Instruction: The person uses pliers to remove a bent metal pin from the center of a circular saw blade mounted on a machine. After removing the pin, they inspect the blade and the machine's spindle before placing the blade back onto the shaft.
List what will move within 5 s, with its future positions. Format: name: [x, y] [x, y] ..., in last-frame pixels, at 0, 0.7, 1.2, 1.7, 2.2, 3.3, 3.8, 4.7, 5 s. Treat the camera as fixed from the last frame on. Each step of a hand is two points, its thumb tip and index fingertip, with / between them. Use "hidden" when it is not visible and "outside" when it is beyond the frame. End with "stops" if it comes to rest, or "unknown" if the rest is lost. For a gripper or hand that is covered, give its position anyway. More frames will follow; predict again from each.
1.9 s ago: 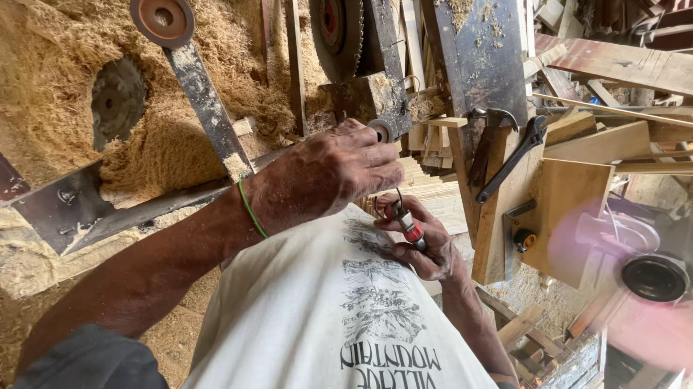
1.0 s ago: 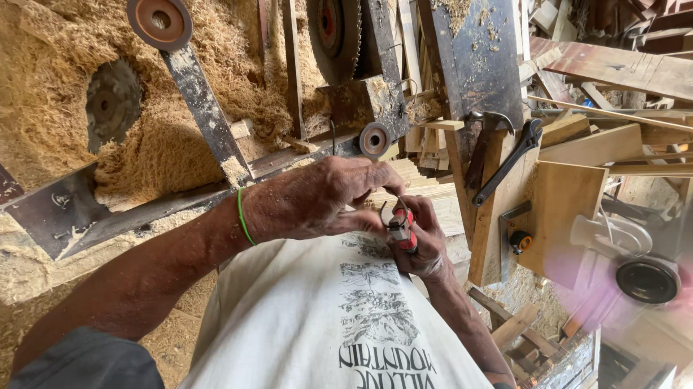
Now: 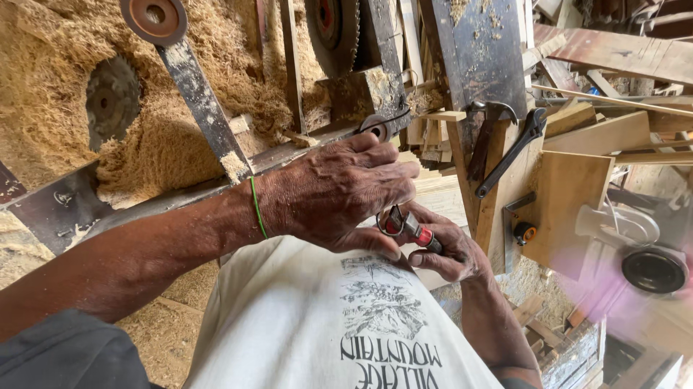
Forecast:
red-handled pliers: [422, 234] [425, 236] [421, 221] [442, 192] [404, 151] [400, 167] [409, 169] [402, 176] [402, 178]
bent metal wire pin: [389, 221] [404, 199] [404, 200] [402, 185] [379, 168] [348, 132] [339, 146] [324, 122] [322, 126]
left hand: [395, 268]/[397, 199] [406, 242]/[417, 193] [411, 228]/[420, 191] [391, 178]/[413, 164] [373, 172]/[376, 159] [348, 139]/[345, 139] [338, 145]/[333, 145] [312, 113]/[316, 117] [316, 126]/[318, 124]
right hand: [410, 266]/[393, 244] [408, 255]/[407, 246] [404, 244]/[397, 214] [422, 211]/[411, 201] [389, 177]/[386, 170] [391, 188]/[389, 191] [397, 188]/[394, 191] [392, 195]/[390, 198] [390, 196]/[392, 201]

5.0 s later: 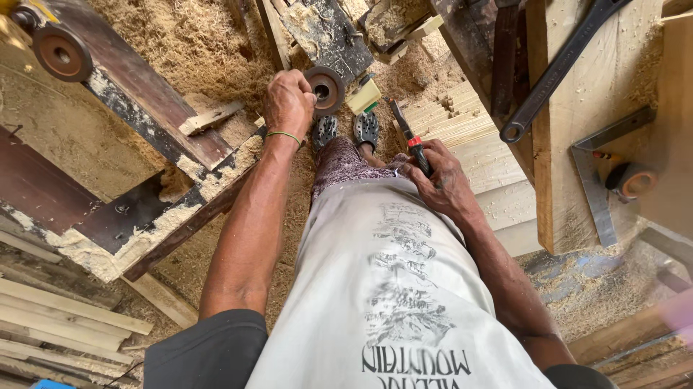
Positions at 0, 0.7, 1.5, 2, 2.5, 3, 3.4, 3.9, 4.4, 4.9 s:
red-handled pliers: [412, 139] [409, 138] [468, 81] [461, 46] [454, 11] outside outside outside stops
bent metal wire pin: [316, 95] [320, 90] [317, 84] [320, 86] [327, 83] [298, 133] [272, 178] [236, 241] [180, 256] [130, 266]
left hand: [310, 97]/[308, 97] [316, 93]/[312, 90] [313, 86]/[310, 85] [315, 88]/[312, 87] [321, 89]/[315, 88] [322, 91]/[316, 89] [298, 84]/[299, 87] [232, 239]/[226, 225] [170, 265]/[170, 254] [118, 294]/[118, 280]
right hand: [404, 165]/[415, 166] [404, 166]/[411, 164] [449, 111]/[456, 116] unknown

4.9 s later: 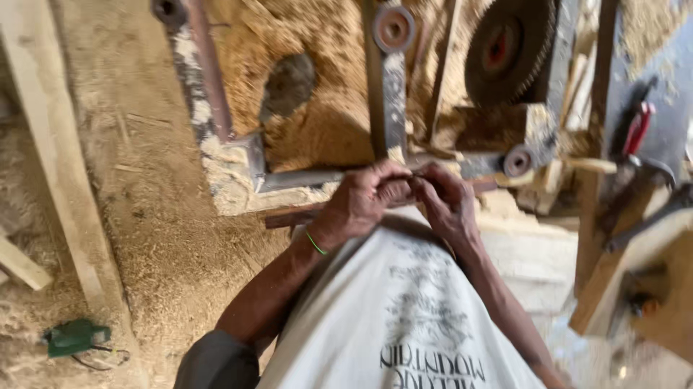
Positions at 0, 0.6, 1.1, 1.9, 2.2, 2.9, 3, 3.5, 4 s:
bent metal wire pin: [409, 179] [421, 171] [403, 191] [187, 119] [186, 111] [187, 108] [191, 108] [258, 126] [319, 143]
grey coarse-toothed circular saw blade: [288, 85] [288, 85] [288, 85] [288, 85] [293, 101] [283, 46] [312, 51] [391, 136] [388, 145]
rusty round flange washer: [393, 29] [393, 29] [393, 29] [393, 29] [393, 29] [393, 29] [393, 29] [393, 29] [390, 58]
left hand: [407, 194]/[407, 183] [415, 176]/[419, 154] [405, 181]/[409, 168] [188, 125]/[180, 119] [187, 112]/[178, 109] [189, 110]/[180, 101] [196, 109]/[185, 98] [309, 118]/[313, 126] [319, 147]/[320, 144]
right hand: [420, 188]/[414, 189] [429, 175]/[425, 178] [418, 183]/[416, 189] [332, 106]/[334, 108] [322, 102]/[323, 106] [323, 76]/[318, 70] [364, 75]/[362, 72] [455, 119]/[458, 129] [400, 59]/[412, 70]

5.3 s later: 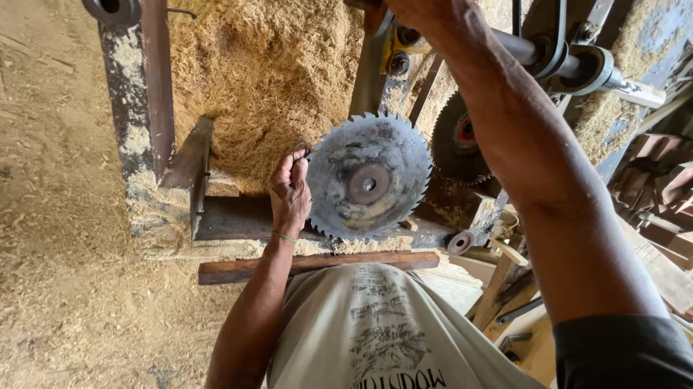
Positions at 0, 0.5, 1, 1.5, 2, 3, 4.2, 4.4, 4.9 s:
bent metal wire pin: [301, 150] [291, 151] [287, 99] [335, 90] [373, 232] [386, 273] [381, 197] [386, 206] [390, 207]
grey coarse-toothed circular saw blade: [368, 178] [368, 178] [368, 178] [360, 175] [398, 192] stops
left hand: [303, 164]/[306, 158] [292, 157]/[296, 148] [289, 110]/[289, 86] [333, 105]/[334, 93] [365, 239]/[367, 232] [389, 255]/[386, 252] [377, 183]/[367, 181] [378, 186]/[372, 176] [383, 186]/[384, 183]

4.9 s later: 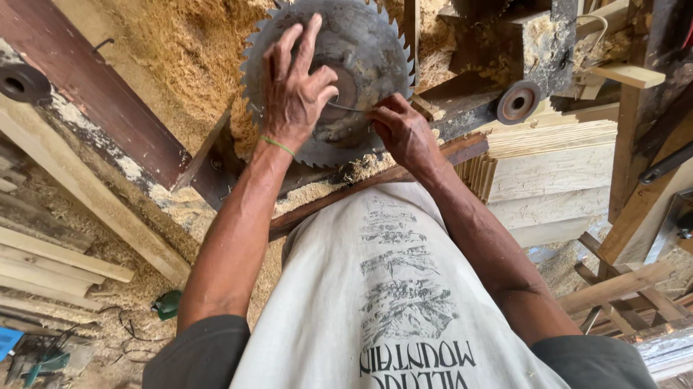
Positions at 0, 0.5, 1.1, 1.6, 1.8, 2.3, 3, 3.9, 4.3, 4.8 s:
red-handled pliers: [689, 37] [689, 37] [689, 37] [689, 37] [689, 37] [689, 37] outside [647, 388] outside outside
bent metal wire pin: [346, 108] [357, 98] [338, 119] [363, 110] [362, 136] hidden hidden [569, 265] [542, 275] [540, 263]
left hand: [331, 87]/[323, 82] [339, 94]/[325, 93] [340, 89]/[331, 90] [309, 107]/[317, 104] [342, 146]/[356, 136] [406, 155]/[416, 160] [525, 232]/[513, 218] [541, 314]/[555, 305] [523, 315]/[548, 310] [510, 266]/[528, 265]
right hand: [374, 121]/[368, 112] [377, 100]/[376, 99] [351, 155]/[352, 152] [388, 157]/[389, 151] [385, 190]/[385, 185] [498, 188]/[500, 173] [689, 21]/outside [577, 343]/[531, 285] [550, 348]/[510, 288] [578, 350]/[526, 324]

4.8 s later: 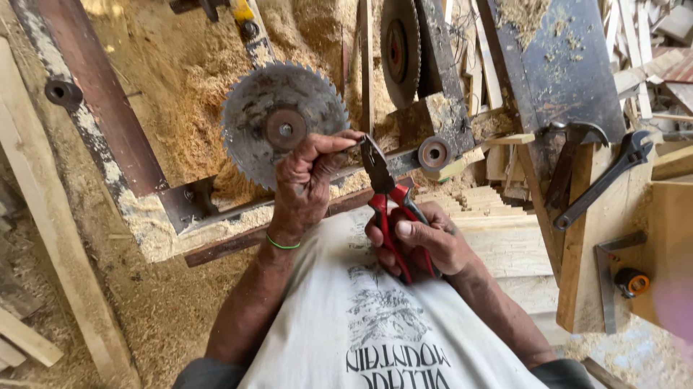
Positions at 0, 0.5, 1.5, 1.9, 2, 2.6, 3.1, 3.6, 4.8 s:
red-handled pliers: [390, 202] [388, 173] [394, 179] [381, 161] [382, 164] [375, 172] [356, 116] [312, 132] [291, 165]
bent metal wire pin: [356, 142] [351, 126] [355, 123] [342, 118] [341, 123] [324, 128] [326, 150] [300, 162] [292, 145]
left hand: [343, 148]/[350, 143] [339, 138]/[344, 130] [346, 132]/[353, 118] [339, 126]/[343, 117] [339, 127]/[343, 117] [316, 120]/[327, 114] [319, 147]/[325, 148] [286, 170]/[289, 167] [282, 150]/[275, 136]
right hand: [403, 221]/[381, 227] [388, 201]/[378, 196] [408, 192]/[380, 189] [378, 197]/[384, 196] [379, 196]/[390, 198] [387, 206]/[384, 208] [353, 152]/[347, 138] [316, 162]/[313, 161] [299, 166]/[304, 157]

